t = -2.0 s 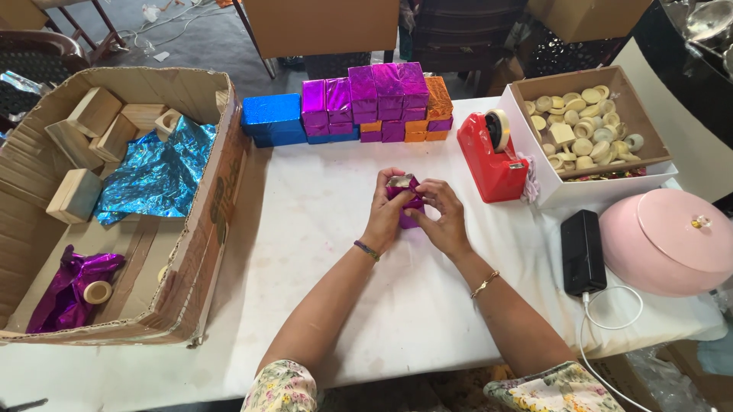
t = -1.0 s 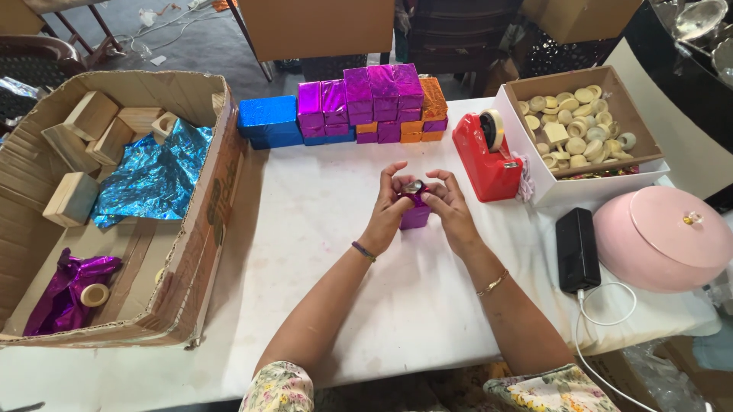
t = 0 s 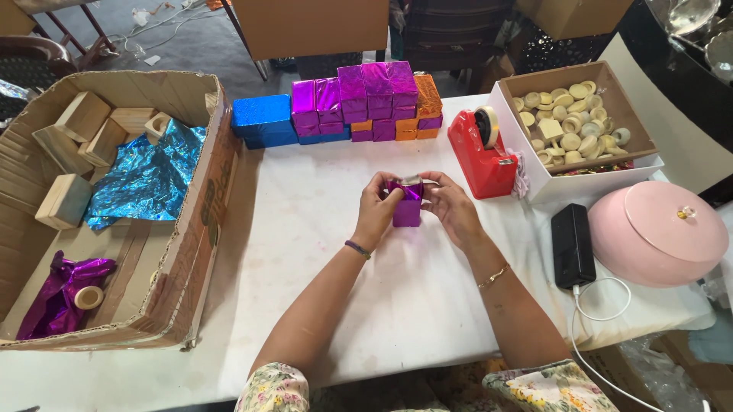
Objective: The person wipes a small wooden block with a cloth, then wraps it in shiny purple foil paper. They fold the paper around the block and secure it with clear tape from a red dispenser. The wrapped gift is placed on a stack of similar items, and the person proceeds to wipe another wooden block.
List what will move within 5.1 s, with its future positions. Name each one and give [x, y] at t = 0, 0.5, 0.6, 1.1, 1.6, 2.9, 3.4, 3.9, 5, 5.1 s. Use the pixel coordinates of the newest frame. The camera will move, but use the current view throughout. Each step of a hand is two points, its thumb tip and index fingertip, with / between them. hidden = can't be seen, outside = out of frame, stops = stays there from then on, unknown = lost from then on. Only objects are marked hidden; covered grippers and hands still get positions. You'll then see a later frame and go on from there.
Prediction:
purple foil-wrapped block: [407, 204] [410, 205] [410, 205] [409, 206] [409, 207] [414, 198] [412, 185] [414, 184] [408, 176] [407, 176]
piece of clear tape: hidden hidden hidden hidden hidden hidden hidden [512, 150] [461, 172] [443, 176]
left hand: [401, 190]/[400, 183] [409, 192]/[401, 179] [411, 192]/[402, 179] [394, 197]/[393, 169] [410, 200]/[410, 184] [415, 204]/[416, 186] [416, 199]/[418, 187] [414, 198]/[417, 185] [410, 190]/[411, 177] [409, 190]/[410, 177]
right hand: [436, 189]/[422, 176] [424, 194]/[425, 188] [423, 195]/[426, 190] [424, 197]/[428, 189] [422, 198]/[421, 189] [428, 197]/[427, 192] [512, 147]/[515, 148] [514, 150]/[520, 151] [465, 174]/[465, 167] [447, 176]/[448, 171]

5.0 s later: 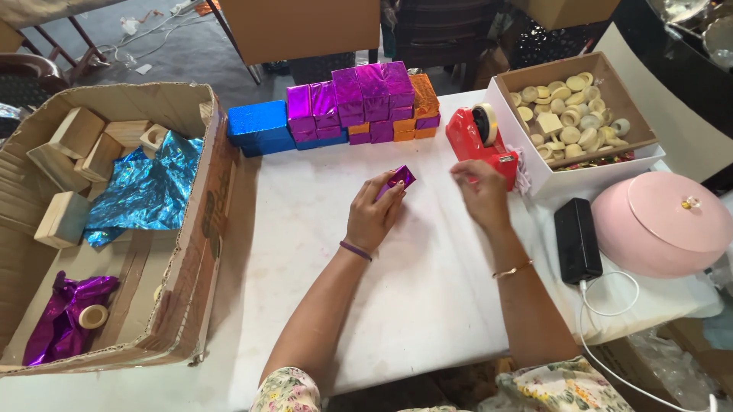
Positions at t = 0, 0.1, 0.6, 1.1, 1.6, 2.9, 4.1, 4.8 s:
purple foil-wrapped block: [399, 181] [398, 180] [393, 180] [393, 182] [395, 181] [414, 192] [419, 203] [440, 81]
piece of clear tape: [454, 173] [435, 178] [419, 184] [414, 189] [412, 190] [417, 186] hidden hidden
left hand: [402, 195]/[402, 182] [401, 195]/[401, 181] [400, 198]/[404, 184] [401, 201]/[405, 186] [402, 205]/[411, 188] [413, 193]/[409, 178] [368, 186]/[359, 168] [373, 185]/[366, 163]
right hand: [458, 174]/[457, 168] [439, 178]/[439, 173] [421, 187]/[422, 183] [420, 187]/[437, 167] [418, 187]/[439, 175] [422, 182]/[436, 193] [418, 215]/[439, 185] [438, 100]/[458, 90]

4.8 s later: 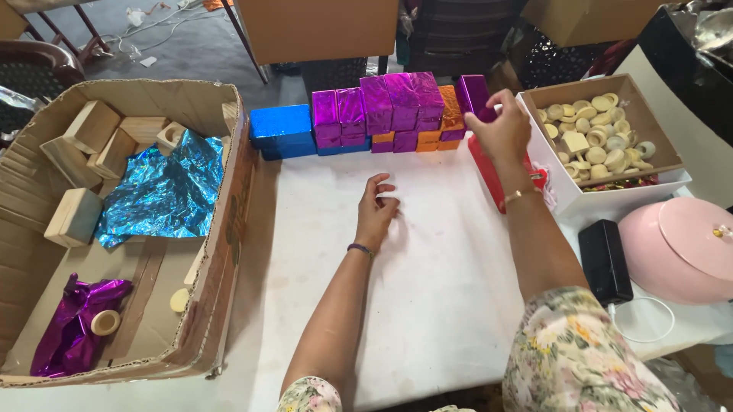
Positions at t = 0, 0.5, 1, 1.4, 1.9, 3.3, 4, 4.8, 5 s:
purple foil-wrapped block: [475, 100] [452, 95] stops
wooden block with swivel lid: [73, 217] [73, 217] [73, 217] [73, 217] [73, 217] [87, 189] [127, 192] [40, 249] outside
pale pink cloth: [547, 187] [547, 187] [547, 187] hidden hidden [426, 261] [424, 255] stops
crinkled light blue foil sheet: [164, 192] [164, 192] [164, 192] [164, 192] [164, 192] [164, 192] [164, 192] [112, 214] [128, 235]
left hand: [395, 201]/[388, 177] [396, 203]/[395, 183] [400, 203]/[400, 186] [400, 202]/[403, 188] [398, 213]/[402, 199] [89, 218]/[71, 180] [151, 213]/[130, 177] [70, 256]/[35, 217] [15, 201]/outside
right hand: [468, 118]/[490, 109] [460, 94]/[466, 92] [462, 111]/[475, 102] [524, 171]/[526, 169] [538, 203]/[538, 195] [410, 269]/[400, 246] [413, 267]/[404, 246] [414, 265]/[407, 247] [417, 269]/[410, 246]

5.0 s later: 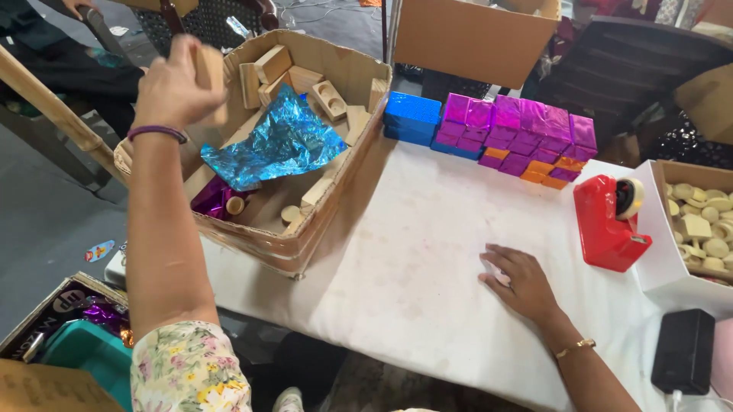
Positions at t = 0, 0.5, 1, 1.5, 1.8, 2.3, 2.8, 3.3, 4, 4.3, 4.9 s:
wooden block with swivel lid: [208, 82] [472, 168] [436, 166] [490, 210] [498, 239] [488, 216] [488, 216] [508, 230] [500, 206] [519, 208] [520, 202]
pale pink cloth: [497, 272] [500, 284] [504, 265] [524, 241] [520, 219] [505, 223] [499, 220] [525, 219] [499, 251] [485, 277] hidden
left hand: [226, 99]/[196, 48] [455, 152]/[461, 134] [439, 166]/[424, 151] [490, 201]/[487, 189] [500, 216]/[511, 216] [481, 198]/[492, 194] [480, 199]/[490, 193] [505, 217]/[510, 209] [495, 211]/[492, 192] [515, 231]/[515, 203] [515, 220]/[507, 194]
right hand: [484, 280]/[485, 257] [513, 301]/[509, 264] [534, 276]/[522, 251] [540, 235]/[535, 224] [514, 224]/[530, 196] [500, 232]/[512, 205] [502, 233]/[507, 206] [518, 222]/[530, 198] [490, 251]/[485, 240] stops

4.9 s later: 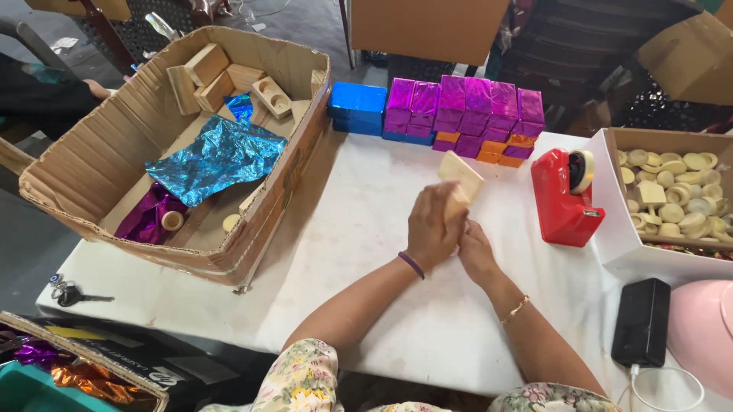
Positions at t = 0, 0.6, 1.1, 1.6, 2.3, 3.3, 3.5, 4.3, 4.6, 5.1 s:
wooden block with swivel lid: [459, 185] [462, 186] [451, 194] [255, 112] [140, 184] [450, 193] [447, 189] [405, 127] [252, 141] [165, 101]
pale pink cloth: hidden hidden [455, 237] [430, 232] [432, 239] [460, 219] [464, 215] [433, 227] [429, 237] [430, 238]
left hand: [460, 204]/[450, 178] [465, 203]/[450, 175] [462, 193]/[449, 196] [312, 109]/[269, 115] [196, 148]/[112, 176] [464, 188]/[460, 187] [457, 180]/[454, 182] [431, 153]/[410, 136] [261, 125]/[187, 144] [233, 122]/[172, 128]
right hand: [455, 232]/[449, 219] [452, 236]/[446, 222] [451, 234]/[447, 222] [434, 228]/[433, 221] [436, 237]/[433, 227] [463, 215]/[459, 199] [463, 213]/[461, 200] [444, 223]/[445, 215] [436, 232]/[436, 220] [441, 230]/[440, 219]

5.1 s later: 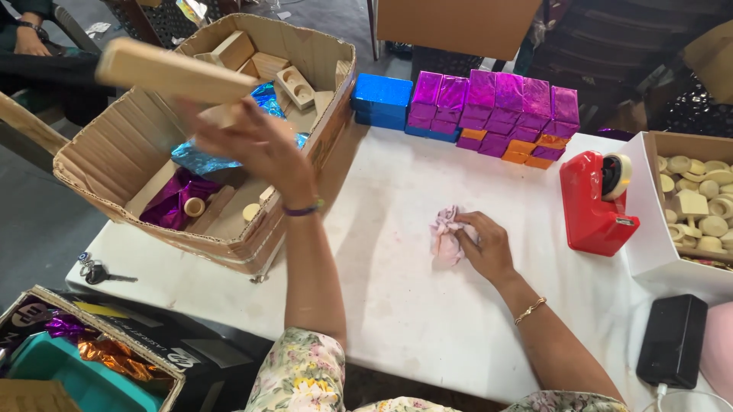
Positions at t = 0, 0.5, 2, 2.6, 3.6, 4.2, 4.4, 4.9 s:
wooden block with swivel lid: [189, 84] [488, 210] [502, 197] [514, 203] [495, 198] [504, 198] [514, 207] [461, 186]
pale pink cloth: [448, 237] [511, 196] hidden hidden [497, 236] [503, 238] [493, 237] [467, 232]
left hand: [255, 108]/[195, 111] [498, 200]/[498, 196] [508, 219]/[491, 193] [513, 228]/[496, 201] [513, 213]/[500, 203] [519, 217]/[505, 200] [522, 229]/[507, 199] [475, 176]/[477, 187]
right hand: [459, 230]/[459, 218] [506, 207]/[514, 200] [492, 218]/[485, 207] [499, 224]/[493, 219] [489, 232]/[485, 219] [498, 232]/[494, 213] [499, 223]/[492, 213] [471, 243]/[474, 233]

